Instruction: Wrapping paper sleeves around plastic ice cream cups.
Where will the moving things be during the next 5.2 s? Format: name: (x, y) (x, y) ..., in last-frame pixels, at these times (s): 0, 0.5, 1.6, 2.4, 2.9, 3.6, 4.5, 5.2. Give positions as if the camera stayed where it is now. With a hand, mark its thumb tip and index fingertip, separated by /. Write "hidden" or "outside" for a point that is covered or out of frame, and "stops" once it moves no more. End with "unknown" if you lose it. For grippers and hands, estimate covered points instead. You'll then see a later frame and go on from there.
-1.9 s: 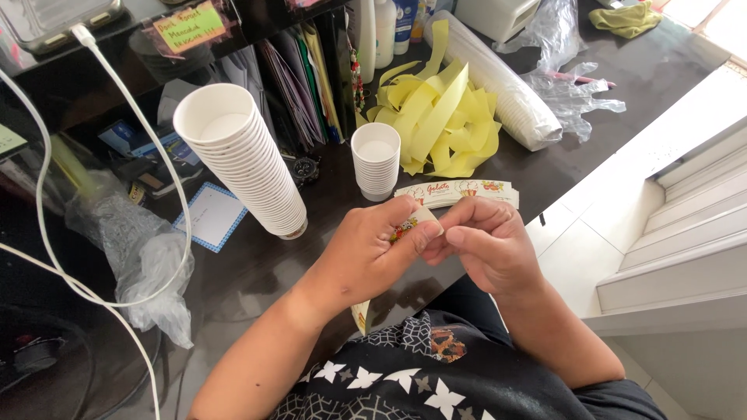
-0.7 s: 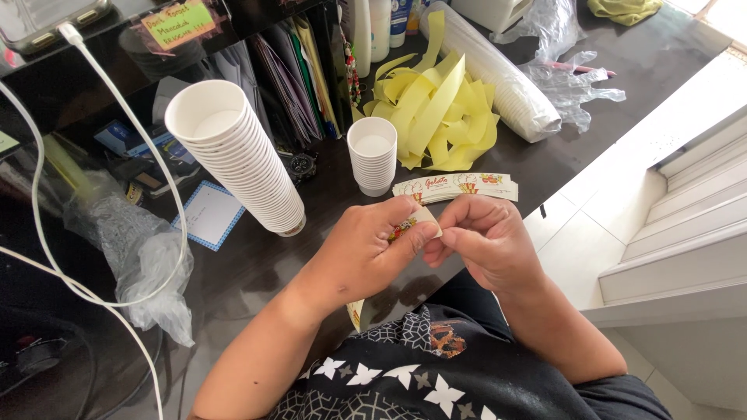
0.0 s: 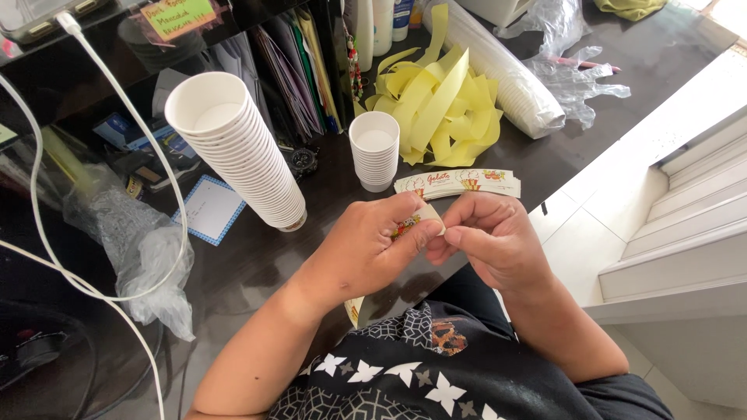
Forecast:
printed gelato paper sleeve: (409, 224) (404, 278) (462, 224) (473, 78) (338, 68) (338, 78) (336, 79) (342, 82)
small white ice cream cup: (375, 139) (375, 139) (375, 139) (349, 100) (316, 79) (311, 81) (306, 83) (313, 85)
left hand: (438, 227)/(425, 232) (436, 292)/(451, 282) (402, 183)/(391, 139) (348, 130)/(345, 126) (305, 124)/(317, 102) (315, 132)/(321, 105) (316, 132)/(319, 104) (320, 133)/(326, 116)
right hand: (449, 235)/(449, 231) (444, 278)/(440, 274) (455, 204)/(458, 197) (492, 55)/(493, 29) (354, 51)/(350, 30) (345, 60)/(351, 55) (346, 62)/(353, 55) (352, 38)/(374, 55)

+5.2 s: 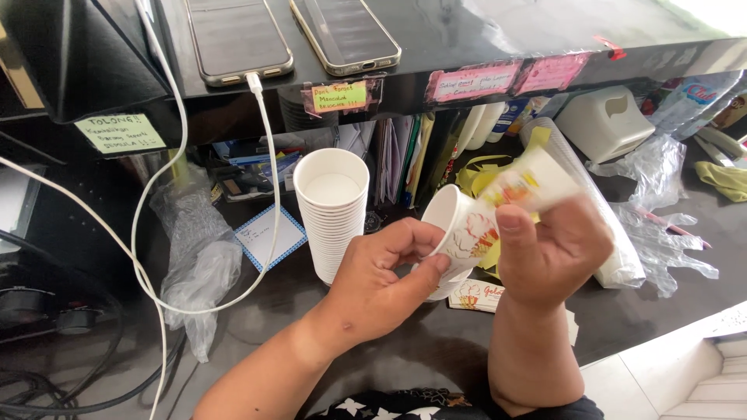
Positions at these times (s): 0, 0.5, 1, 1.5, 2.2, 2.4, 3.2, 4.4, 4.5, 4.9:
printed gelato paper sleeve: (479, 231) (496, 250) (518, 261) (543, 271) (536, 269) (495, 251) (468, 245) stops
small white ice cream cup: (453, 226) (472, 243) (487, 256) (505, 259) (475, 245) (465, 237) (441, 223) stops
left hand: (440, 267)/(450, 252) (454, 289)/(460, 275) (432, 295)/(465, 283) (469, 313)/(490, 285) (451, 280)/(455, 274) (439, 277)/(455, 269) (434, 264)/(446, 249) (427, 264)/(442, 250) stops
right hand: (510, 204)/(516, 215) (524, 189)/(524, 200) (607, 189)/(594, 199) (663, 221)/(673, 208) (581, 281)/(721, 202) (516, 276)/(587, 188) (489, 264)/(536, 210) (489, 256)/(542, 205) stops

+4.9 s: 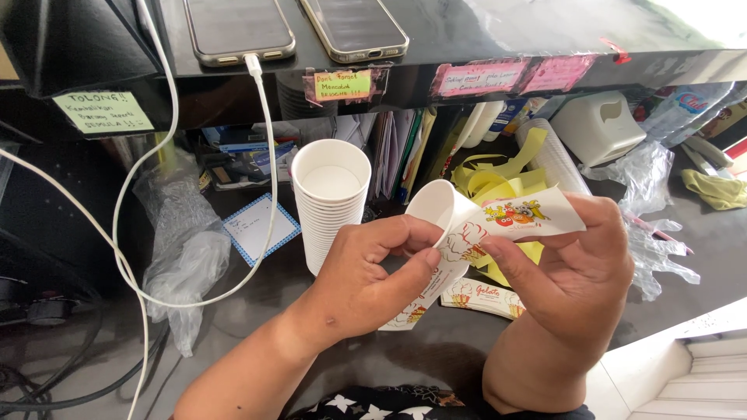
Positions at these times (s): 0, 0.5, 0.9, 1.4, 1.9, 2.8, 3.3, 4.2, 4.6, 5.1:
printed gelato paper sleeve: (469, 243) (475, 245) (486, 255) (490, 259) (484, 250) (484, 263) (479, 252) (507, 155) (500, 207) (551, 183)
small white ice cream cup: (444, 218) (446, 220) (461, 232) (468, 237) (462, 230) (466, 243) (459, 236) (468, 228) (468, 225) (513, 284)
left hand: (429, 262)/(442, 247) (436, 261)/(441, 248) (439, 278)/(450, 262) (437, 278)/(447, 266) (436, 268)/(442, 260) (433, 288)/(444, 273) (411, 273)/(433, 271) (439, 274)/(457, 260) (446, 272)/(453, 258) (466, 319)/(482, 314)
right hand: (490, 255)/(548, 207) (507, 246)/(551, 214) (546, 216)/(557, 217) (560, 210)/(556, 220) (560, 207)/(558, 219) (503, 201)/(500, 202) (492, 236)/(458, 186) (587, 247)/(522, 135) (485, 276)/(554, 140) (569, 179)/(561, 166)

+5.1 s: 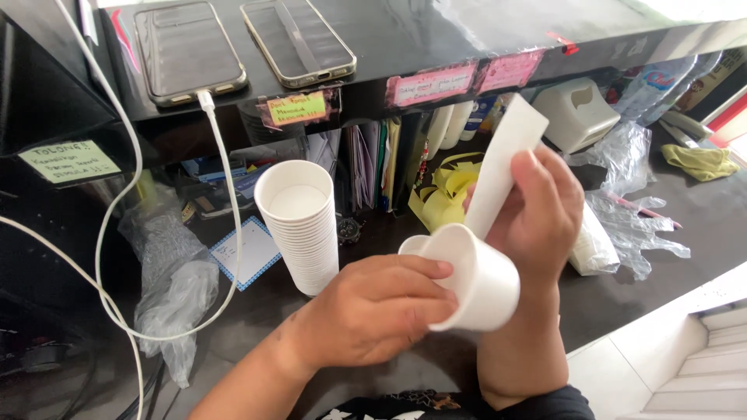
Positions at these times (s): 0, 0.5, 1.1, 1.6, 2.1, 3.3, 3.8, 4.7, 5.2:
printed gelato paper sleeve: (498, 175) (512, 182) (513, 227) (481, 255) (469, 287) (495, 215) (471, 271) (403, 257) (402, 238)
small white ice cream cup: (473, 278) (458, 258) (449, 252) (444, 254) (436, 254) (434, 243) (430, 251) (397, 240) (399, 235)
left hand: (431, 318)/(445, 311) (429, 297)/(444, 284) (422, 295)/(429, 276) (419, 297)/(421, 278) (414, 299)/(416, 282) (410, 288)/(412, 272) (408, 297)/(412, 280) (376, 279)/(386, 264) (355, 269)/(384, 262)
right hand: (521, 168)/(511, 157) (547, 185)/(527, 186) (517, 242)/(503, 215) (490, 275)/(478, 238) (440, 278)/(456, 263) (504, 229)/(497, 205) (471, 279)/(466, 247) (377, 269)/(390, 228) (368, 269)/(368, 263)

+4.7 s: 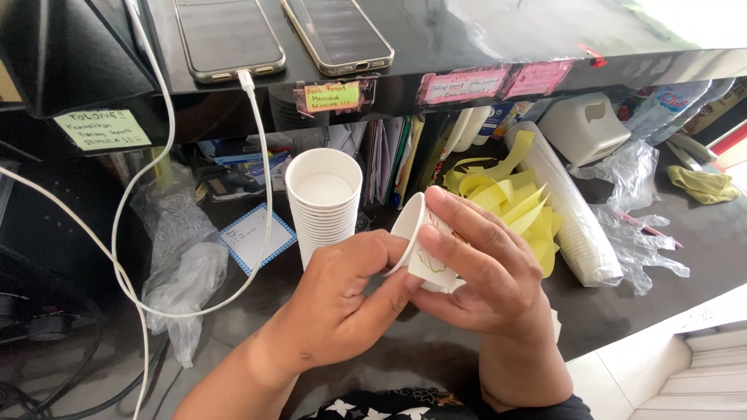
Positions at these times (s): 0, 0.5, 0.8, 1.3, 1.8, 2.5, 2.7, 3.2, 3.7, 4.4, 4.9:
printed gelato paper sleeve: (435, 260) (436, 242) (458, 299) hidden hidden hidden hidden hidden hidden hidden hidden
small white ice cream cup: (425, 243) (428, 237) (432, 276) (340, 155) (315, 171) stops
printed gelato paper sleeve: hidden hidden hidden (388, 384) (388, 384) (493, 316) (530, 324) (504, 354) (434, 250) (378, 228) (358, 242)
left hand: (409, 280)/(420, 266) (392, 269)/(419, 264) (401, 302)/(413, 295) (203, 261)/(204, 240) (246, 277)/(244, 254) (479, 323)/(489, 310) (482, 324)/(494, 310) (476, 336)/(495, 293) (383, 274)/(401, 227) (379, 232)/(382, 231) (388, 245)/(378, 233)
right hand: (402, 270)/(425, 231) (395, 269)/(399, 264) (464, 332)/(445, 273) (336, 192)/(348, 191) (545, 223)/(543, 178) (513, 327)/(507, 311) (524, 313)/(517, 304) (497, 320)/(496, 301) (488, 258)/(473, 205) (401, 252)/(402, 240) (405, 255)/(402, 248)

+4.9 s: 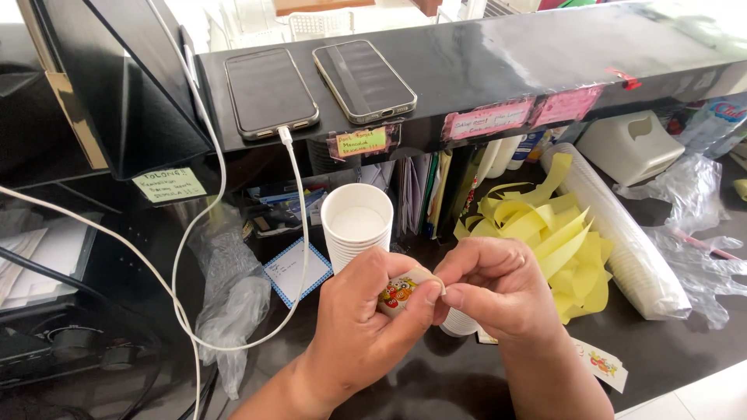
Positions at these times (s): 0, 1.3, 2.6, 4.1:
printed gelato paper sleeve: (405, 291) (403, 293) (418, 316) outside
left hand: (433, 290)/(422, 279) (432, 291)/(427, 284) (441, 335)/(445, 302) (519, 385)/(523, 334)
right hand: (449, 297)/(445, 290) (458, 297)/(444, 293) (457, 336)/(456, 329) (554, 394)/(548, 374)

